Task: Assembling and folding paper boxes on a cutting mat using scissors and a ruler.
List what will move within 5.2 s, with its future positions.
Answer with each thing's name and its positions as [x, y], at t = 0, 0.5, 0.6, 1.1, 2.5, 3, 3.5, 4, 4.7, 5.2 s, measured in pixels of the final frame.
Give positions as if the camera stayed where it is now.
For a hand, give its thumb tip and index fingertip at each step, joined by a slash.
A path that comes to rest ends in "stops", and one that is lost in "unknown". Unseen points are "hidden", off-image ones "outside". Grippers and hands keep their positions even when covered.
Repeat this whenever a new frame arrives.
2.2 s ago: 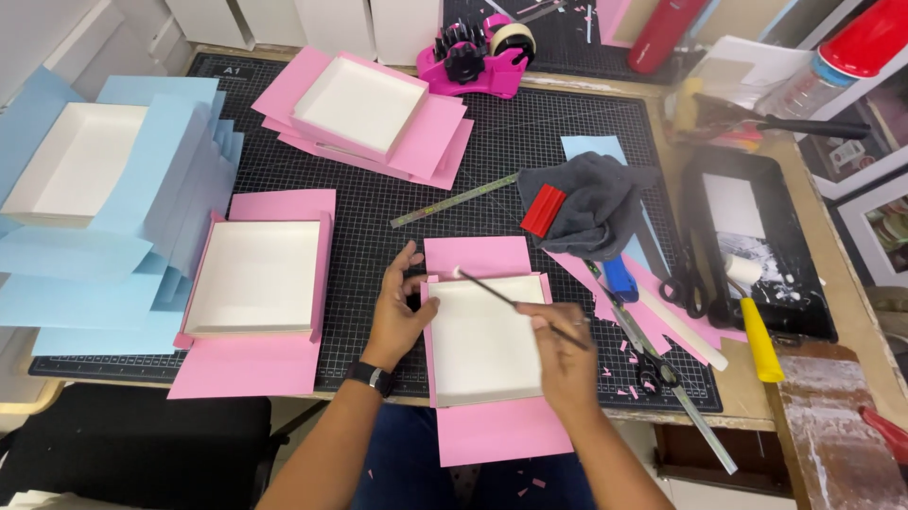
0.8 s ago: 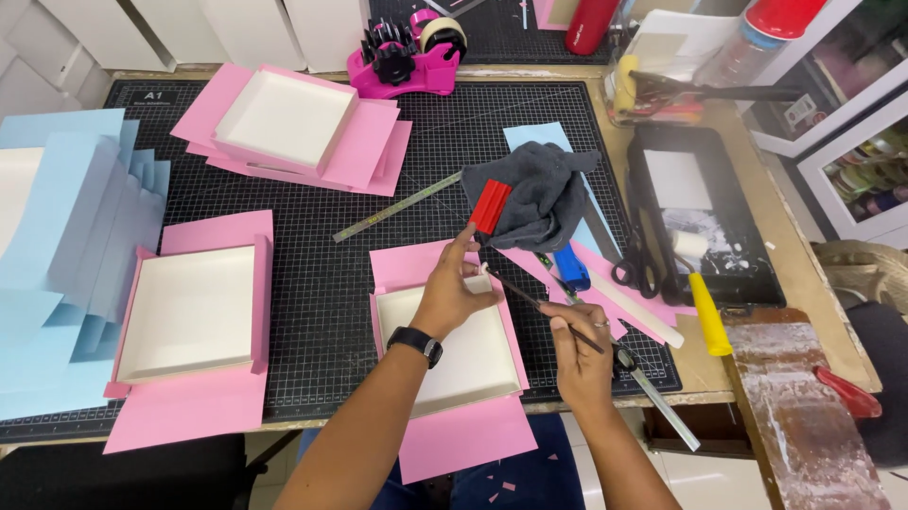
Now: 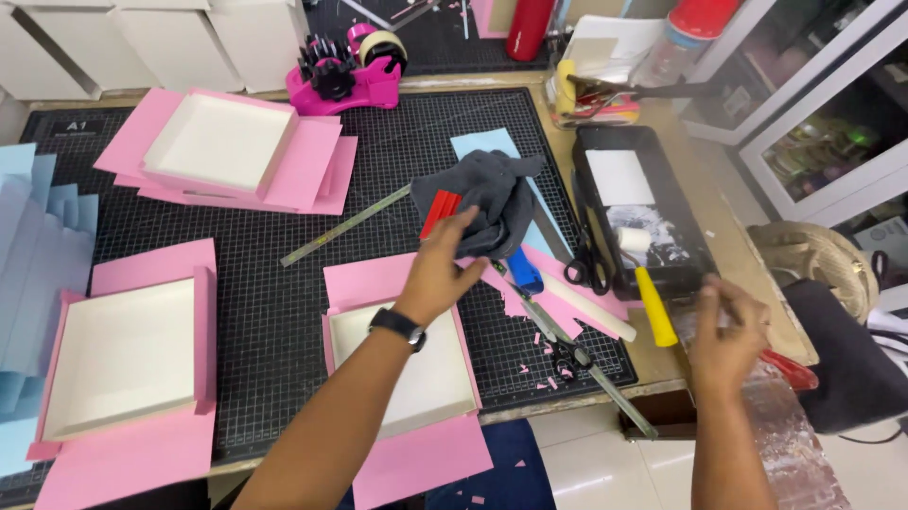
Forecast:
white box with pink paper flaps: [403, 368] [403, 368] [403, 368] [403, 368] [368, 334] [364, 333] stops
red plastic scraper: [440, 214] [440, 214] [440, 214] [440, 214] [442, 222] [509, 271] [473, 325] [466, 328] [498, 329] [497, 336]
left hand: [487, 263]/[473, 209] [488, 238]/[498, 239] [486, 238]/[491, 245] [476, 234]/[486, 241] [430, 375]/[437, 356] [458, 318]/[446, 319] [453, 320]/[449, 317] [458, 337]/[450, 324] [449, 356]/[443, 348] [436, 355]/[434, 357]
right hand: [706, 292]/[707, 282] [737, 315]/[753, 300] [696, 317]/[706, 300] [571, 369]/[567, 336] [439, 214]/[454, 209] [517, 264]/[517, 248] [470, 326]/[467, 292] [466, 327]/[460, 295] [491, 329]/[503, 293] [491, 335]/[500, 302]

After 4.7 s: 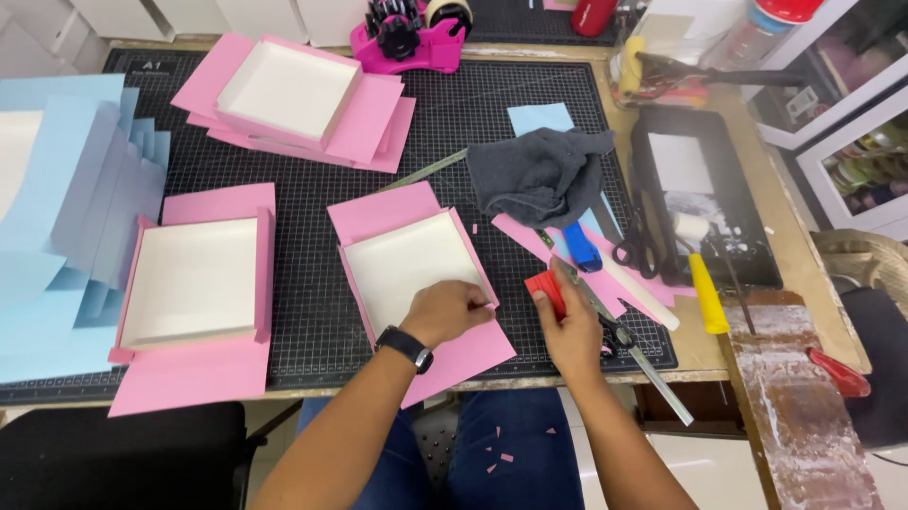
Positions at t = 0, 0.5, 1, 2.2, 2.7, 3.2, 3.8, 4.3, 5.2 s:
white box with pink paper flaps: [416, 280] [413, 278] [412, 280] [405, 295] [413, 294] stops
red plastic scraper: [546, 295] [543, 302] [544, 305] [476, 373] [478, 365] [489, 360] [491, 363] [475, 362] [474, 382]
left hand: [492, 317]/[485, 309] [480, 314]/[477, 316] [487, 313]/[481, 311] [473, 310]/[472, 282] [481, 318]/[474, 286] [491, 349]/[471, 294] [466, 357]/[462, 284] [463, 324]/[457, 289] [468, 330]/[459, 290]
right hand: [537, 295]/[553, 261] [536, 302]/[549, 270] [535, 303]/[549, 271] [473, 358]/[486, 356] [475, 354]/[481, 349] [488, 345]/[493, 339] [482, 368]/[491, 336] [469, 366]/[475, 335] [472, 363]/[470, 370]

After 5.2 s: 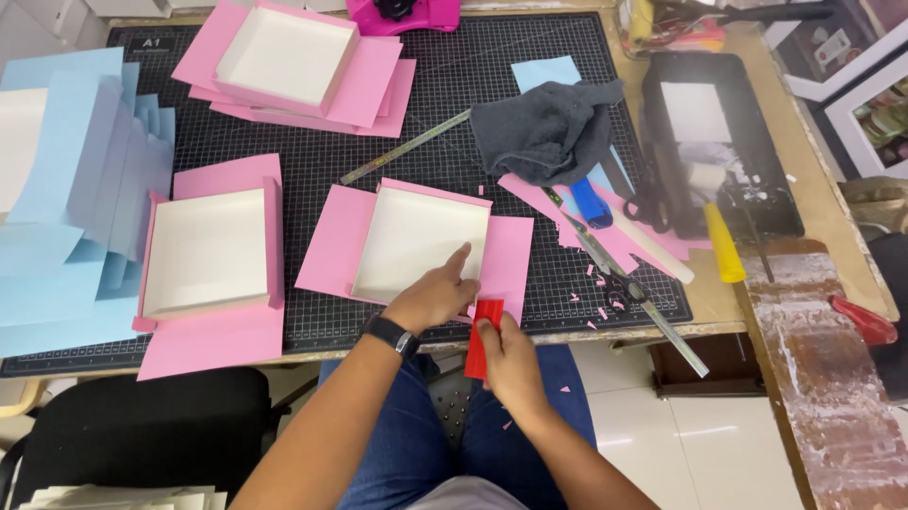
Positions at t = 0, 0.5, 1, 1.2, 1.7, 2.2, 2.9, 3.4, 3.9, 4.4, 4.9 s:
white box with pink paper flaps: [421, 251] [422, 258] [421, 252] [422, 257] [421, 254] [422, 253] [463, 280] [417, 259] [424, 258] stops
red plastic scraper: [484, 337] [484, 345] [484, 337] [552, 291] [552, 288] [552, 288] [552, 288] [552, 288] [575, 278] [519, 309] [509, 302]
left hand: [477, 287]/[468, 251] [478, 292]/[470, 251] [474, 288]/[468, 252] [489, 306]/[470, 254] [468, 291]/[470, 254] [465, 291]/[470, 253] [538, 230]/[498, 234] [471, 316]/[483, 298] [510, 304]/[480, 306] [488, 306]/[479, 313] [485, 284]/[483, 303]
right hand: [483, 323]/[481, 331] [481, 325]/[482, 332] [486, 318]/[484, 325] [541, 281]/[553, 288] [487, 324]/[480, 321] [477, 324]/[471, 318] [422, 355]/[417, 350] [510, 345]/[516, 335] [578, 293]/[587, 276] [515, 322]/[519, 298] [504, 316]/[509, 296]

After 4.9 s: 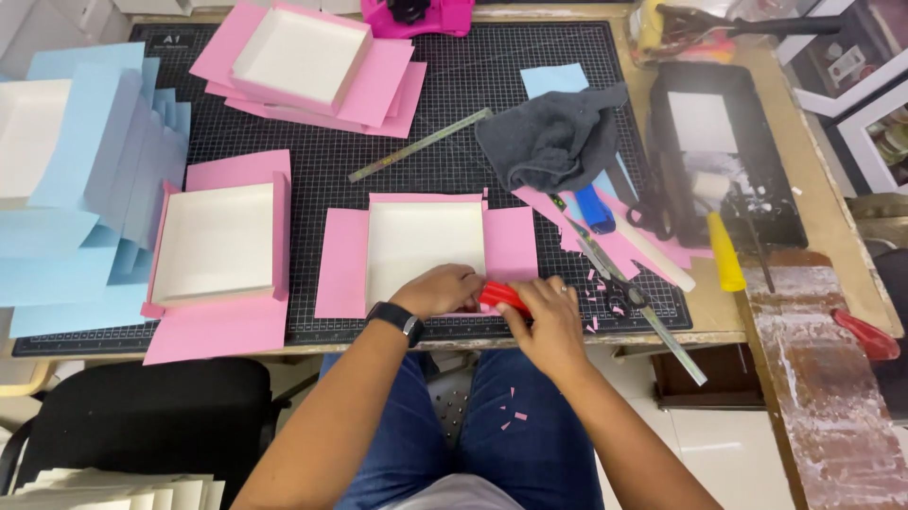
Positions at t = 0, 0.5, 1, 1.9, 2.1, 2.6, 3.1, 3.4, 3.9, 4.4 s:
red plastic scraper: [505, 297] [501, 323] [500, 317] [558, 281] [558, 281] [558, 281] [558, 281] [560, 280] [535, 256] [525, 259]
left hand: [484, 280]/[482, 300] [486, 285]/[483, 300] [486, 279]/[481, 295] [478, 280]/[483, 298] [478, 280]/[484, 298] [467, 271]/[473, 279] [533, 263]/[505, 251] [523, 246]/[512, 247] [517, 236]/[514, 247] [507, 236]/[508, 261]
right hand: [502, 312]/[507, 293] [497, 318]/[500, 316] [496, 315]/[498, 314] [502, 309]/[496, 311] [491, 316]/[482, 315] [469, 331]/[465, 328] [475, 338]/[461, 327] [555, 297]/[583, 274] [522, 255]/[532, 258] [517, 251]/[526, 249]

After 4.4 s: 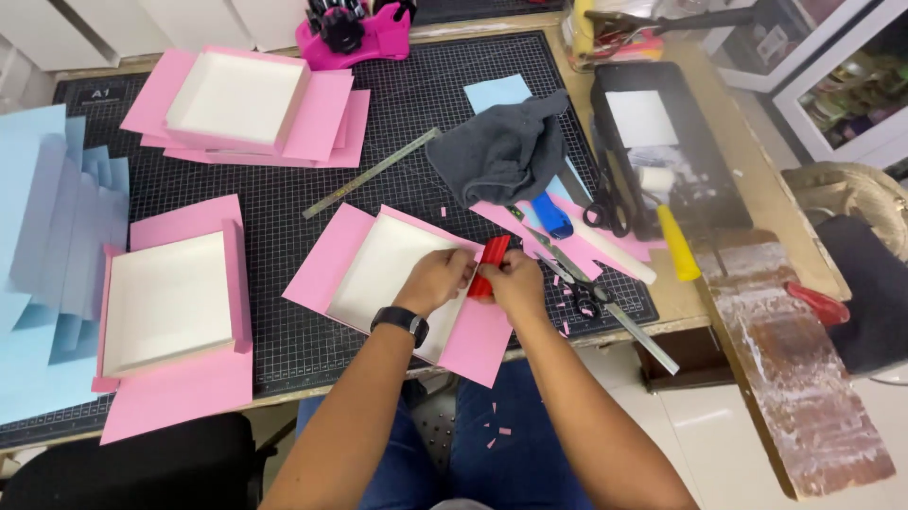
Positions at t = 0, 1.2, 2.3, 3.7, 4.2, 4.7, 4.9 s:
white box with pink paper flaps: [404, 283] [404, 280] [403, 270] stops
red plastic scraper: [488, 268] [486, 254] [504, 258] [545, 268] stops
left hand: [466, 247]/[472, 271] [483, 284]/[478, 265] [479, 257]/[478, 256] [484, 285]/[482, 286] [470, 270]/[473, 282] [471, 256]/[469, 268] [476, 228]/[449, 239]
right hand: [480, 260]/[490, 256] [501, 261]/[503, 250] [517, 270]/[519, 264] [497, 294]/[486, 298] [490, 290]/[483, 292] [483, 294]/[484, 291] [476, 299]/[476, 295]

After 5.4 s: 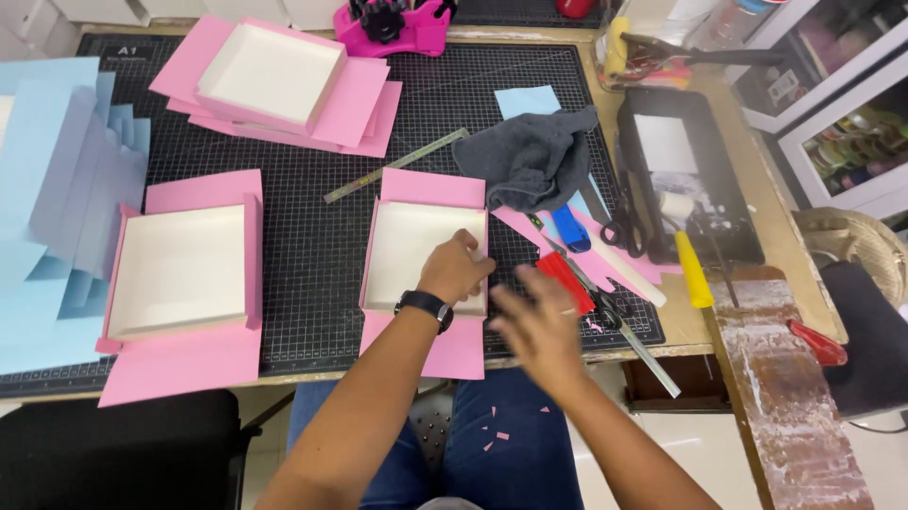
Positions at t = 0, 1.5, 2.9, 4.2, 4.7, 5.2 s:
white box with pink paper flaps: [426, 262] [416, 258] [393, 278] [388, 285] [391, 284] [393, 294]
red plastic scraper: [566, 282] [493, 292] [552, 278] stops
white bone folder: [626, 272] [626, 272] [491, 296] [469, 237] [504, 240] [512, 259]
left hand: [497, 265]/[477, 254] [490, 276]/[475, 262] [458, 246]/[440, 240] [449, 262]/[442, 253] [452, 272]/[441, 243] [457, 267]/[442, 234]
right hand: [501, 313]/[502, 287] [504, 305]/[502, 274] [494, 344]/[511, 299] [464, 274]/[460, 243] [509, 271]/[516, 238] [675, 258]/[708, 234]

